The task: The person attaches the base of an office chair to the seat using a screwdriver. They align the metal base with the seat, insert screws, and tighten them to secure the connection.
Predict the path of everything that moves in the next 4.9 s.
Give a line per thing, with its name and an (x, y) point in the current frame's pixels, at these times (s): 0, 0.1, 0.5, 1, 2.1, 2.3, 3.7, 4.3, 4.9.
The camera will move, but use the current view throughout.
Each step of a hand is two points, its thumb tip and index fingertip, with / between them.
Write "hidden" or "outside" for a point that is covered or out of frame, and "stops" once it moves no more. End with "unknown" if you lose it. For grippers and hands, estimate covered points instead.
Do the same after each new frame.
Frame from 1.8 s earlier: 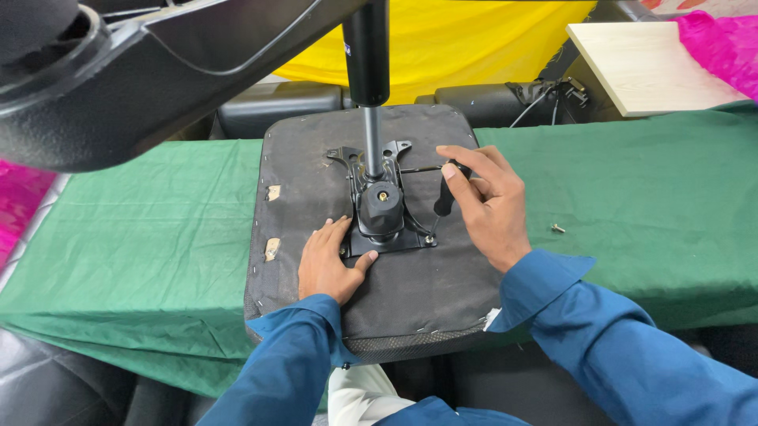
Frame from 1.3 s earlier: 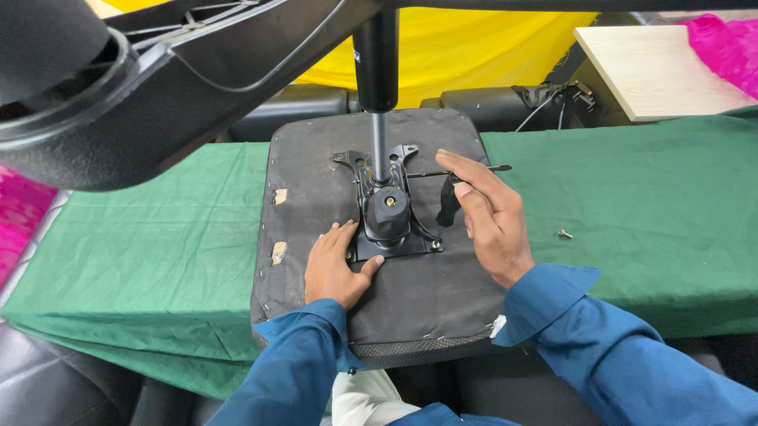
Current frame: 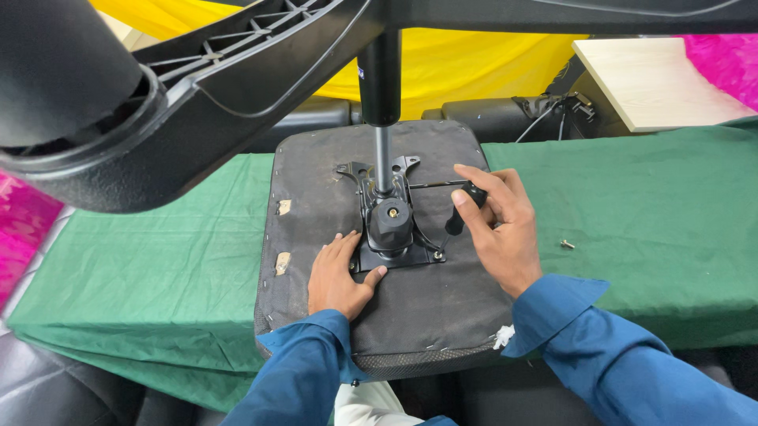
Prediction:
right hand: (458, 198)/(458, 171) (471, 198)/(466, 168) (460, 197)/(459, 172) (473, 195)/(463, 159) (481, 192)/(467, 162) (476, 196)/(470, 161) (464, 192)/(459, 161) (475, 188)/(469, 159) (473, 190)/(464, 160)

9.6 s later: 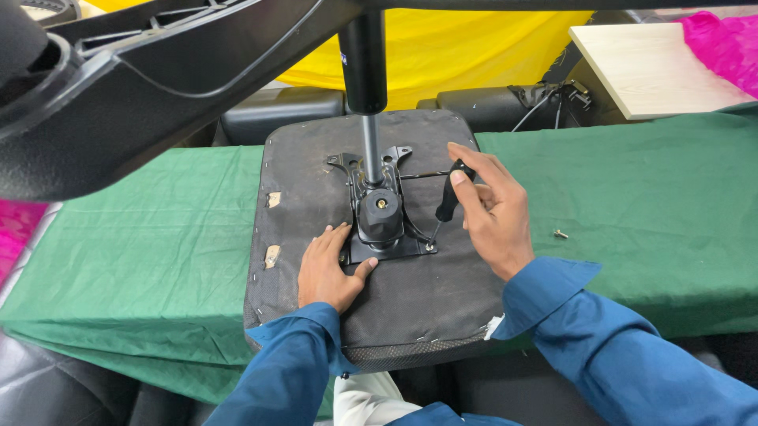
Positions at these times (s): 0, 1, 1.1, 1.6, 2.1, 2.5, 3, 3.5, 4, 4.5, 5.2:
right hand: (456, 177)/(452, 148) (455, 182)/(449, 147) (457, 182)/(455, 148) (445, 183)/(448, 155) (453, 183)/(451, 151) (437, 182)/(440, 153) (450, 186)/(450, 148) (445, 185)/(450, 149) (439, 184)/(453, 156) (444, 179)/(456, 156) (446, 176)/(461, 150)

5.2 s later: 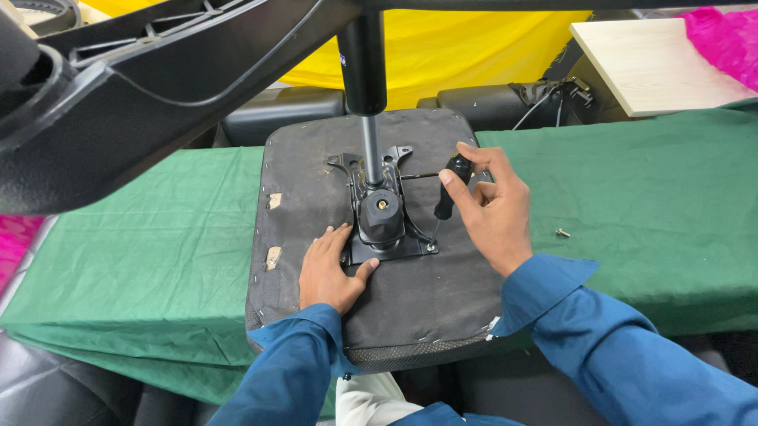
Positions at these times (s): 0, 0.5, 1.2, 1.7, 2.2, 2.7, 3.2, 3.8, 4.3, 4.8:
black-handled screwdriver: (447, 202) (462, 203) (506, 201) (600, 208) (598, 227) (604, 219) stops
black chair base with gas cylinder and mounting plate: (362, 73) (362, 73) (362, 73) (362, 73) (362, 73) (362, 73) (362, 73) (365, 60) stops
left hand: (375, 264)/(347, 226) (376, 264)/(347, 226) (375, 262)/(347, 226) (376, 261)/(349, 225) (375, 262)/(348, 227) (343, 215)/(326, 197) (388, 109)/(356, 94) (399, 80)/(377, 73) stops
right hand: (446, 176)/(462, 150) (451, 174)/(482, 157) (523, 164)/(534, 160) (600, 230)/(598, 239) (590, 256)/(595, 263) (576, 217)/(576, 218) (498, 220)/(507, 213) (485, 217)/(497, 220) (499, 210)/(500, 219) (502, 204)/(506, 212)

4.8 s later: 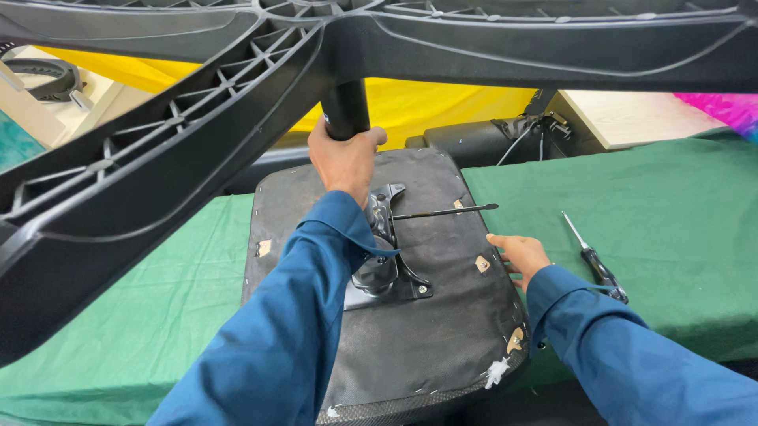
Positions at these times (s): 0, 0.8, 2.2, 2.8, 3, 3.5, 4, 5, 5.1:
black chair base with gas cylinder and mounting plate: (345, 111) (343, 113) (342, 112) (349, 129) (350, 129) (348, 130) (351, 130) (359, 130) (359, 130)
left hand: (381, 134)/(358, 126) (379, 133)/(354, 123) (377, 130)/(349, 117) (379, 214)/(364, 206) (379, 213)/(365, 207) (378, 212)/(365, 205) (378, 213)/(358, 195) (364, 237)/(349, 240) (365, 238)/(349, 239)
right hand: (490, 238)/(495, 244) (481, 241)/(490, 238) (489, 205)/(483, 206) (486, 209)/(476, 213) (486, 208)/(476, 213) (484, 204)/(476, 207) (487, 204)/(477, 211) (494, 203)/(485, 212) (494, 204)/(486, 213)

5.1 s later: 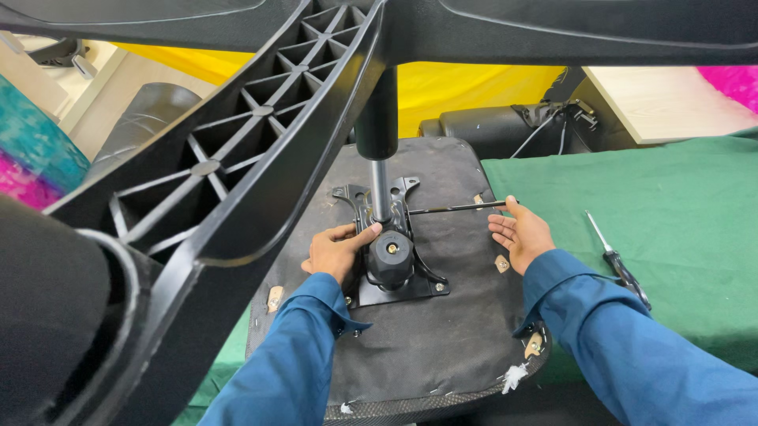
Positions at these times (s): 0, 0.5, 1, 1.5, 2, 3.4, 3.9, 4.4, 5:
small metal screw: hidden hidden (574, 268) (574, 268) (574, 268) (587, 219) (448, 161) (419, 180) (419, 178)
left hand: (379, 230)/(362, 230) (375, 240)/(354, 224) (371, 248)/(353, 230) (369, 245)/(352, 229) (366, 247)/(352, 231) (370, 248)/(354, 237) (369, 249)/(356, 239) (376, 247)/(360, 238) (376, 248)/(359, 239)
right hand: (512, 199)/(502, 208) (493, 209)/(487, 210) (455, 239)/(464, 223) (419, 275)/(408, 238) (431, 297)/(411, 236) (571, 215)/(574, 206) (451, 165)/(453, 152) (430, 180)/(427, 168) (427, 176)/(428, 164)

